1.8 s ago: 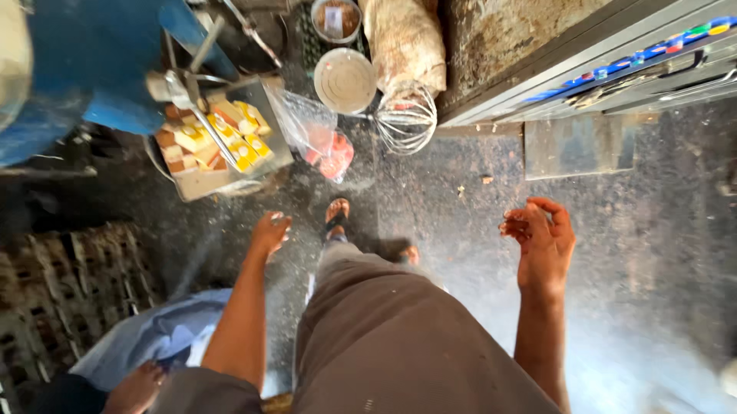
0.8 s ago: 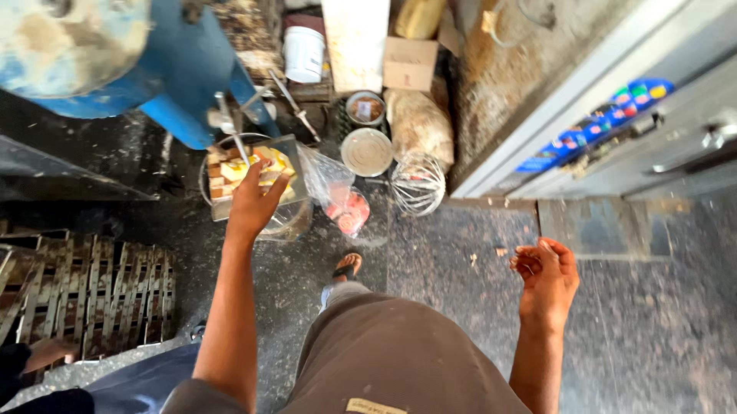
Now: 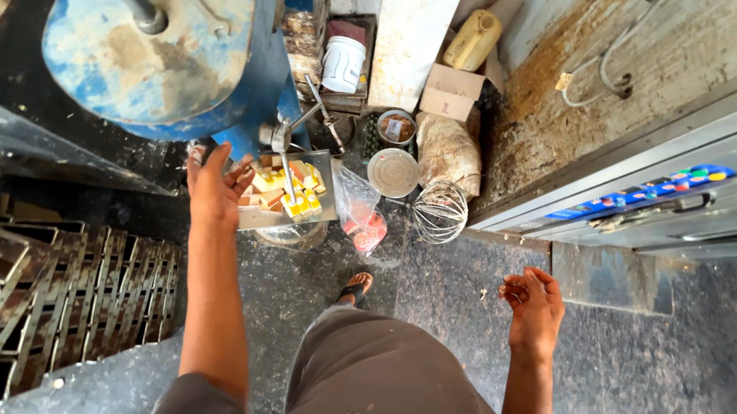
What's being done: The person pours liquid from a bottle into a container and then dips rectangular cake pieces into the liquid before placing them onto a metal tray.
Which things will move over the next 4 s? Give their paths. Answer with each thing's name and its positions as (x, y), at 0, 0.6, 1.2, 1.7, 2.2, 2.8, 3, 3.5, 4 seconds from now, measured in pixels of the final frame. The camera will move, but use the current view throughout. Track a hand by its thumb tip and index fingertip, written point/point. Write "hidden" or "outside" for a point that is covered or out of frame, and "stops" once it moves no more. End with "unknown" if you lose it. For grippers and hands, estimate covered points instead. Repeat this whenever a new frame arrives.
left hand: (228, 148)/(203, 144) (278, 206)/(269, 202) (512, 254)/(487, 208) (602, 323)/(579, 269) outside outside outside outside outside
right hand: (530, 275)/(531, 270) (521, 322)/(517, 314) outside outside outside outside outside outside outside

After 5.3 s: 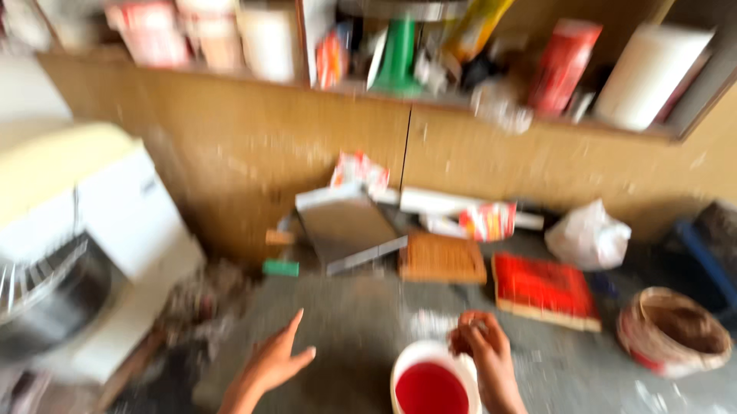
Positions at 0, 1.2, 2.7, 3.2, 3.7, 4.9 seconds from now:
left hand: (312, 351)/(294, 309) (306, 253)/(298, 231) outside outside unknown
right hand: (468, 318)/(465, 317) (401, 212)/(409, 195) unknown

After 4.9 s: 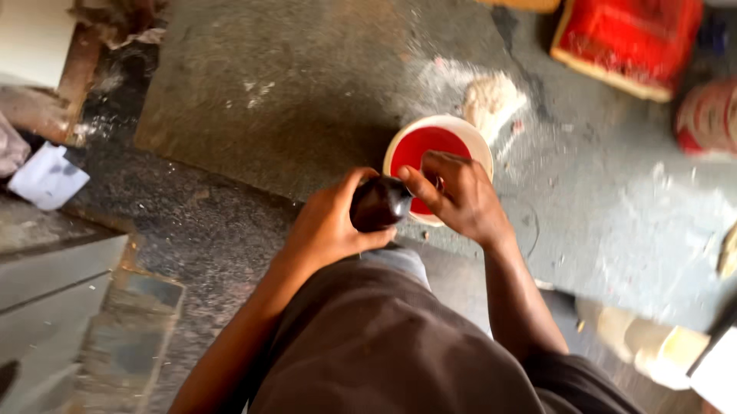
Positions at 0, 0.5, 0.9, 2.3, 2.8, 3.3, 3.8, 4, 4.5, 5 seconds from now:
dark brown bottle: (375, 205) (348, 249) (360, 293) (433, 225) (433, 222) (438, 224) (390, 314) (371, 337) (381, 352) (379, 351)
small white bottle cap: hidden (396, 216) (411, 224) (449, 175) (448, 175) (448, 174) (469, 170) (482, 168) (477, 163) (458, 168)
left hand: (390, 237)/(370, 178) (381, 277)/(360, 211) (394, 319)/(379, 251) (410, 232)/(405, 202) (403, 231)/(402, 198) (415, 232)/(407, 199) (415, 295)/(353, 273) (394, 310)/(331, 299) (405, 326)/(352, 316) (403, 325)/(353, 311)
right hand: (403, 183)/(423, 195) (391, 205)/(414, 211) (422, 245)/(416, 222) (449, 190)/(460, 154) (450, 190)/(459, 152) (450, 188)/(460, 151) (470, 178)/(474, 163) (484, 177)/(485, 167) (485, 169)/(483, 157) (465, 179)/(469, 159)

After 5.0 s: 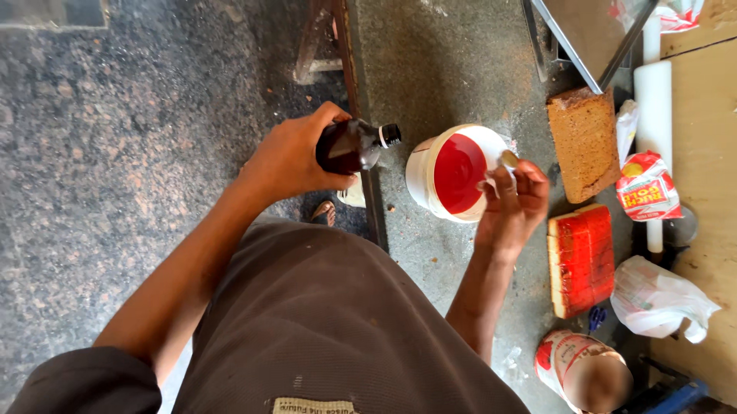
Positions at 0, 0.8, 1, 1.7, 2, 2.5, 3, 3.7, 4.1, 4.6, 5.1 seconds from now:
dark brown bottle: (347, 146) (210, 110) (166, 78) outside outside outside outside outside outside outside outside
small white bottle cap: (508, 160) (240, 74) (184, 39) outside outside outside outside outside outside outside outside
left hand: (351, 182)/(344, 124) (236, 141)/(203, 73) (195, 109)/(151, 40) outside outside outside outside outside outside outside outside
right hand: (501, 171)/(520, 163) (254, 88)/(234, 57) (204, 48)/(172, 23) outside outside outside outside outside outside outside outside

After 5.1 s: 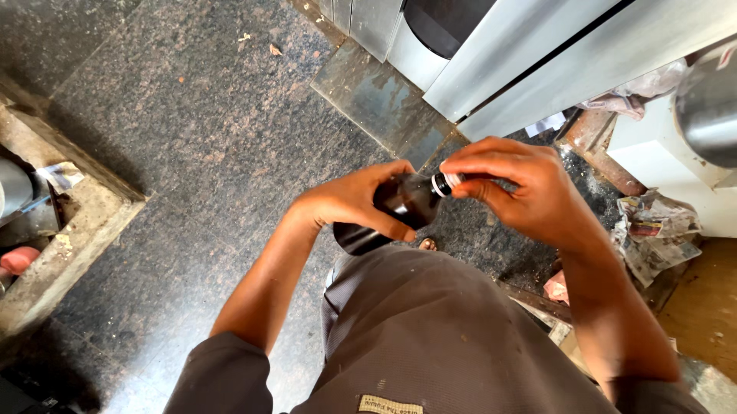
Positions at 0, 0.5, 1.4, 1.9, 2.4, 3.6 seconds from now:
dark brown bottle: (391, 209) (393, 203) (394, 223) (393, 222) (399, 234) (686, 308)
small white bottle cap: (451, 181) (455, 175) (443, 213) (440, 215) (441, 236) (723, 309)
left hand: (406, 241)/(421, 193) (410, 236)/(411, 187) (399, 258)/(402, 207) (397, 258)/(402, 201) (394, 271)/(416, 217) (683, 349)/(702, 311)
right hand: (458, 188)/(445, 176) (457, 191)/(449, 159) (445, 220)/(457, 213) (438, 228)/(443, 201) (439, 255)/(460, 236) outside/(611, 408)

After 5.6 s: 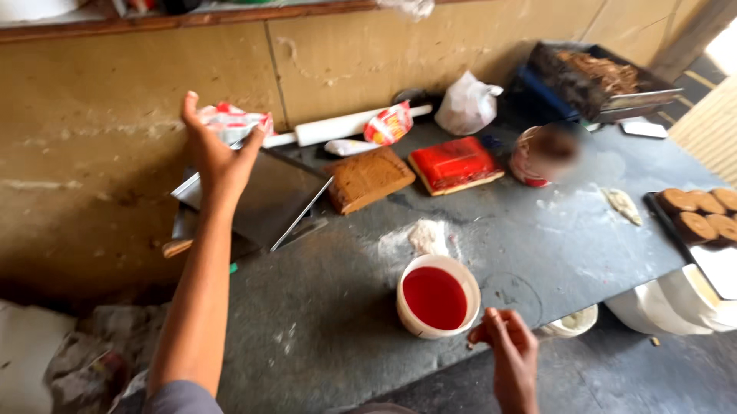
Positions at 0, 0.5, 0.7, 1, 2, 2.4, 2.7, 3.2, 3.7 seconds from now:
dark brown bottle: hidden (242, 93) (231, 82) (287, 139) (407, 344) (416, 354) (416, 347) (420, 355) (409, 347)
small white bottle cap: hidden (228, 52) (219, 44) (291, 98) (444, 319) (460, 333) (456, 322) (469, 343) hidden
left hand: (257, 127)/(185, 94) (279, 108)/(213, 82) (263, 101)/(212, 86) (312, 163)/(286, 144) (415, 373)/(405, 315) (425, 388)/(414, 320) (422, 383)/(416, 316) (419, 392)/(424, 324) (407, 375)/(416, 313)

